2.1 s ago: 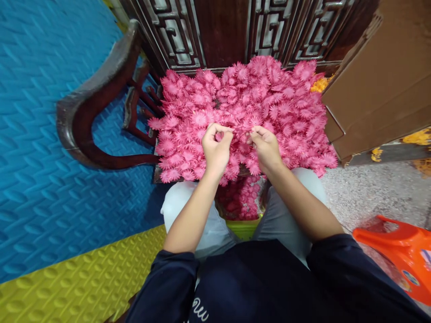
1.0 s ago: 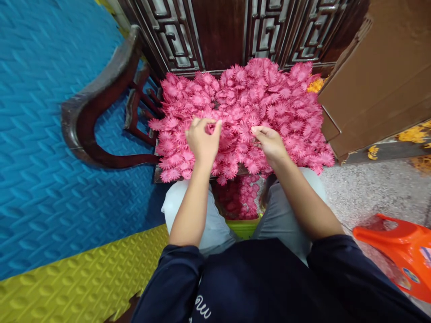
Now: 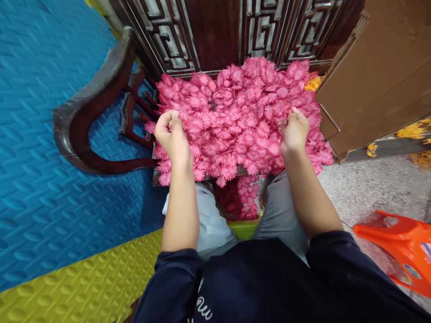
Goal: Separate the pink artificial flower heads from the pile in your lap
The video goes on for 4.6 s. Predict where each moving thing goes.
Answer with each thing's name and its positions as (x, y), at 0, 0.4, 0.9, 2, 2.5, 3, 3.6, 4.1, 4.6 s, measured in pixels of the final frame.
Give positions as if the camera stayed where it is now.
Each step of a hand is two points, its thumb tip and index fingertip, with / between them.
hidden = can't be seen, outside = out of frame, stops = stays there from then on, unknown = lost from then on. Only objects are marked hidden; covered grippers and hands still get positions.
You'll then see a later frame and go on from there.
pink artificial flower head: (229, 125) (216, 120) (228, 124) (240, 128) (232, 129) (236, 131) (244, 133) (235, 129) (233, 132)
right hand: (286, 109)/(279, 113) (256, 123)/(257, 123) (248, 121)/(249, 115) (242, 130)/(244, 133) (240, 133)/(241, 132) (237, 134)/(240, 136) (264, 119)/(260, 123) (238, 128)/(240, 127) (234, 133)/(237, 133)

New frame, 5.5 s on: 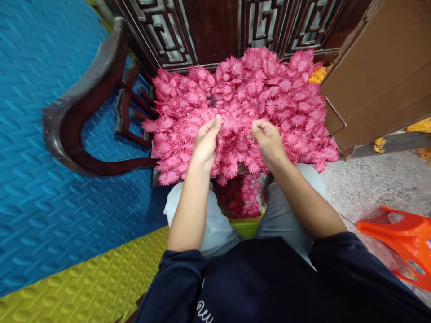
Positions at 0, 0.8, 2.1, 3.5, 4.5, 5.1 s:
pink artificial flower head: (246, 121) (243, 128) (224, 134) (237, 134) (244, 129) (240, 124)
left hand: (218, 110)/(223, 126) (197, 109)/(188, 118) (220, 113)/(221, 122) (237, 124)/(229, 121) (246, 128)/(242, 130) (242, 122)/(238, 129)
right hand: (249, 118)/(250, 129) (245, 127)/(246, 130) (224, 135)/(223, 133) (243, 128)/(243, 131) (243, 127)/(242, 127) (241, 126)/(239, 123)

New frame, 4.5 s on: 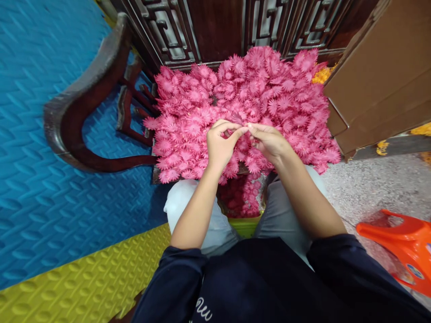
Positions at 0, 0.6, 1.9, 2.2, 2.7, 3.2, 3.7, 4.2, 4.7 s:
pink artificial flower head: (245, 128) (241, 124) (240, 123) (241, 123) (243, 126) (241, 122) (243, 119) stops
left hand: (248, 127)/(244, 130) (244, 122)/(239, 129) (239, 125)/(231, 133) (239, 122)/(230, 132) (248, 126)/(239, 131) (241, 121)/(238, 128) (244, 123)/(239, 130) (245, 126)/(241, 125) (245, 122)/(238, 129)
right hand: (244, 127)/(243, 126) (242, 125)/(240, 123) (245, 122)/(241, 128) (246, 118)/(242, 128) (241, 123)/(242, 125) (247, 122)/(244, 122) (244, 122)/(247, 117) (248, 122)/(253, 116) (248, 123)/(250, 118)

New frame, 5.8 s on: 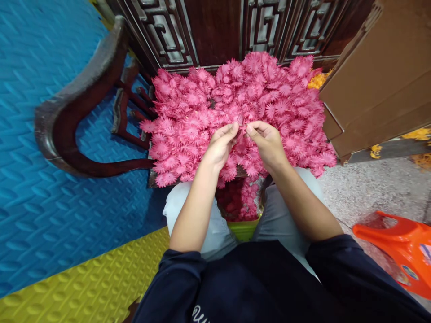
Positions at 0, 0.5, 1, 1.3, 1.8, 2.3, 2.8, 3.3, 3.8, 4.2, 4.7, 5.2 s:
pink artificial flower head: (242, 124) (245, 125) (243, 124) (238, 120) (225, 119) (237, 125) (239, 125) (239, 124) (240, 126) (270, 105) (236, 124) (241, 122)
left hand: (241, 122)/(237, 133) (248, 127)/(244, 129) (238, 126)/(238, 130) (225, 117)/(223, 126) (223, 119)/(219, 127) (239, 124)/(230, 131) (237, 128)/(234, 130) (239, 128)/(237, 129) (237, 119)/(232, 132) (191, 105)/(189, 120) (236, 123)/(228, 132) (241, 127)/(239, 126)
right hand: (244, 125)/(244, 131) (247, 122)/(247, 129) (246, 123)/(248, 130) (250, 120)/(250, 130) (257, 116)/(256, 115) (236, 129)/(235, 128) (240, 128)/(237, 131) (239, 134)/(239, 131) (247, 121)/(246, 132) (272, 110)/(265, 114) (236, 129)/(235, 129) (243, 125)/(240, 127)

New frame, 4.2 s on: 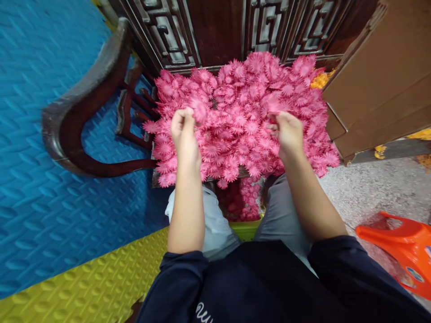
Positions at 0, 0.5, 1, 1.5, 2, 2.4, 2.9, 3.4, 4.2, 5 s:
pink artificial flower head: (272, 105) (238, 124) (244, 122) (246, 122) (243, 124) (243, 121) (245, 118) (244, 123) stops
left hand: (194, 105)/(192, 120) (239, 123)/(230, 132) (244, 127)/(242, 126) (246, 124)/(246, 126) (239, 122)/(240, 128) (229, 110)/(231, 119) (229, 111)/(232, 117) (241, 122)/(238, 127) (246, 123)/(246, 127) (241, 118)/(239, 124)
right hand: (275, 110)/(267, 114) (238, 129)/(238, 129) (246, 125)/(243, 127) (247, 126)/(243, 128) (248, 124)/(246, 127) (256, 115)/(252, 121) (261, 115)/(256, 121) (243, 127)/(248, 126) (239, 129)/(247, 133) (249, 123)/(248, 129)

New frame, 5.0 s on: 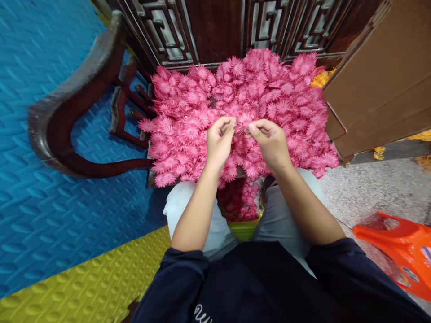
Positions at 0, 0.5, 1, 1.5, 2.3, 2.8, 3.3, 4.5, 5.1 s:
pink artificial flower head: (242, 124) (243, 124) (239, 124) (238, 117) (253, 120) (254, 122) (250, 126) (244, 135) (243, 131)
left hand: (239, 118)/(237, 124) (238, 118)/(235, 126) (227, 121)/(227, 126) unknown
right hand: (247, 124)/(246, 129) (249, 121)/(250, 130) (249, 121)/(251, 130) (244, 118)/(245, 126) (261, 112)/(260, 123) (259, 114)/(260, 126) (256, 118)/(252, 120) (247, 147)/(240, 132) (246, 143)/(249, 136)

